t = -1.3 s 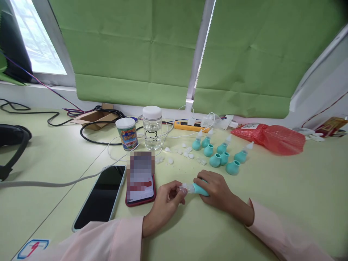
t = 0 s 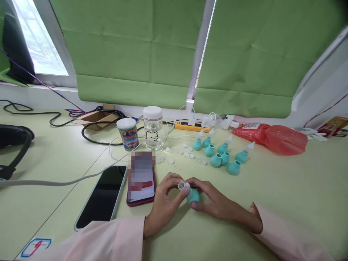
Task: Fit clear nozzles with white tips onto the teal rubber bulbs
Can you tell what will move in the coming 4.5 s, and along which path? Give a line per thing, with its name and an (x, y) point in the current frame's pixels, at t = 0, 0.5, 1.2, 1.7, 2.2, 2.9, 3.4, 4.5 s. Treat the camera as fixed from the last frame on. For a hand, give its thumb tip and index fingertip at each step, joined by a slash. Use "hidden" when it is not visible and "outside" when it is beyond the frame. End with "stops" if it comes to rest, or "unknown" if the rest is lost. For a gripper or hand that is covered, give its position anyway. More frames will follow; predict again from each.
teal rubber bulb: (194, 196) (176, 201) (174, 197) (174, 196) (174, 200) (175, 208) (177, 205) (201, 149)
clear plastic nozzle: (184, 187) (179, 184) (181, 183) (183, 184) (184, 187) (185, 188) (185, 189) (206, 143)
white cone tip: (171, 161) (171, 160) (184, 174) (188, 178) (188, 181) (188, 182) (188, 184) (208, 139)
left hand: (189, 188)/(188, 188) (182, 182)/(185, 189) (184, 182)/(187, 180) (187, 186)/(190, 188) (187, 185)/(190, 197) (189, 187)/(189, 196) (189, 189)/(191, 194) (182, 193)/(184, 188)
right hand: (191, 204)/(185, 188) (170, 164)/(171, 158) (187, 173)/(187, 173) (190, 182)/(187, 179) (192, 183)/(185, 180) (192, 186)/(186, 185) (192, 187)/(189, 189) (210, 137)/(210, 139)

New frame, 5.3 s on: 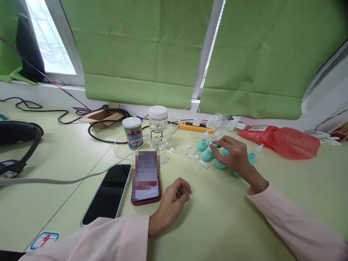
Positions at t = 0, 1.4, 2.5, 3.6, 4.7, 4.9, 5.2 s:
left hand: (188, 195)/(191, 193) (194, 191)/(189, 190) (194, 190)/(190, 186) (194, 187)/(191, 186) (191, 184)/(191, 189) (192, 184)/(189, 186) (185, 180)/(186, 186)
right hand: (212, 146)/(212, 145) (202, 169)/(198, 168) (193, 187)/(190, 186) (192, 194)/(188, 187) (191, 195)/(188, 189) (190, 196)/(188, 190) (190, 194)/(186, 187)

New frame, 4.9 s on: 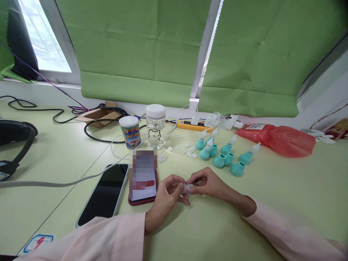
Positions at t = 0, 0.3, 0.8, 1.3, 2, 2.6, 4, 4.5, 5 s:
teal rubber bulb: (219, 161) (219, 161) (219, 161) (219, 161) (203, 173) (190, 184) (197, 185) (200, 192) (198, 201)
clear plastic nozzle: (188, 188) (184, 188) (186, 188) (185, 185) (182, 184) (178, 177) (183, 184) (185, 190) (187, 195)
left hand: (189, 183)/(186, 186) (182, 180)/(183, 185) (186, 181)/(182, 187) (187, 181)/(185, 184) (189, 184)/(186, 182) (182, 178)/(180, 175) (189, 183)/(189, 184) (193, 192)/(192, 190) (198, 202)/(194, 196)
right hand: (188, 195)/(186, 189) (187, 194)/(184, 187) (187, 192)/(184, 187) (189, 186)/(186, 182) unknown

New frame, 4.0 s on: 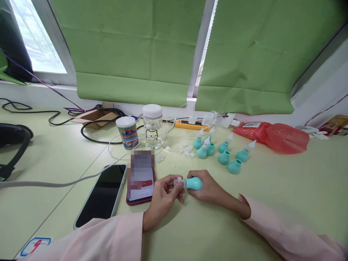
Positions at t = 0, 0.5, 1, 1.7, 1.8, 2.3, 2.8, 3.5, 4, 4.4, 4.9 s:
teal rubber bulb: (194, 183) (197, 190) (194, 199) (181, 204) (174, 198) (176, 194) (176, 196) (175, 197) (174, 193) (175, 196) (191, 188)
clear plastic nozzle: (181, 183) (183, 188) (184, 194) (183, 185) (180, 179) (186, 187) (186, 189) (183, 190) (181, 185) (183, 188) (201, 177)
white cone tip: (167, 148) (167, 148) (167, 148) (169, 149) (178, 154) (192, 182) (191, 184) (188, 184) (185, 180) (187, 184) (204, 171)
left hand: (186, 181)/(186, 183) (190, 190)/(190, 188) (195, 199)/(191, 194) (187, 188)/(190, 192) (184, 185)/(185, 184) (190, 193)/(191, 186) (190, 193)/(194, 191) (189, 192)/(195, 190) (187, 187)/(189, 194) (189, 190)/(192, 198) (192, 199)/(188, 175)
right hand: (191, 189)/(190, 188) (191, 203)/(189, 200) (197, 197)/(179, 176) (172, 152)/(168, 150) (180, 159)/(176, 154) (198, 185)/(193, 181) (195, 183)/(191, 183) (190, 183)/(190, 185) (186, 178)/(190, 183) (186, 184)/(193, 185) (202, 170)/(209, 171)

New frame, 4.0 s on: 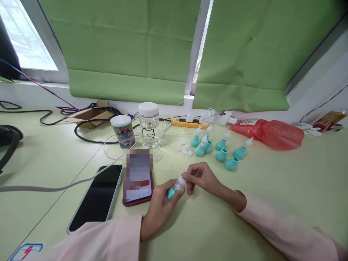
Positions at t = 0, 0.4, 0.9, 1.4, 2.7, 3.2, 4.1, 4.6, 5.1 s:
teal rubber bulb: (171, 194) (172, 196) (189, 187) (213, 157) stops
clear plastic nozzle: (178, 185) (180, 188) (198, 176) (217, 150) stops
clear plastic nozzle: hidden hidden hidden hidden (183, 165) (185, 185) stops
white cone tip: (182, 180) (184, 184) (202, 171) (219, 146) stops
left hand: (185, 187)/(187, 194) (186, 189)/(189, 197) (190, 198)/(186, 174) (185, 196)/(192, 186) (183, 187)/(183, 177) (186, 189)/(186, 191) stops
right hand: (184, 178)/(188, 183) (183, 183)/(190, 184) (199, 169)/(206, 170) (216, 143)/(219, 147) (182, 166)/(175, 162) (180, 167)/(176, 164) (187, 184)/(180, 184) (187, 192)/(180, 181) (186, 192)/(179, 179)

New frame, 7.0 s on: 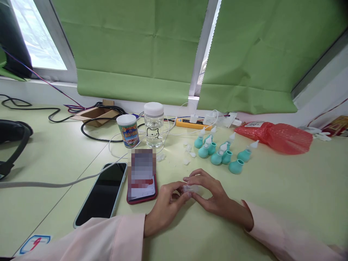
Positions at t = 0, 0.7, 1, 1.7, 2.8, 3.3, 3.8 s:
teal rubber bulb: (226, 157) (227, 155) (229, 155) (196, 187) (205, 192) stops
left hand: (192, 192)/(193, 195) (190, 191)/(190, 197) (191, 192)/(192, 192) (187, 186)/(188, 194) (192, 190)/(187, 200) (193, 193)/(187, 201) (194, 196)/(190, 203)
right hand: (192, 193)/(186, 182) (226, 156)/(229, 150) (229, 154)/(230, 149) (193, 193)/(189, 182) (202, 193)/(201, 194) (202, 203)/(207, 198) (203, 210)/(203, 201)

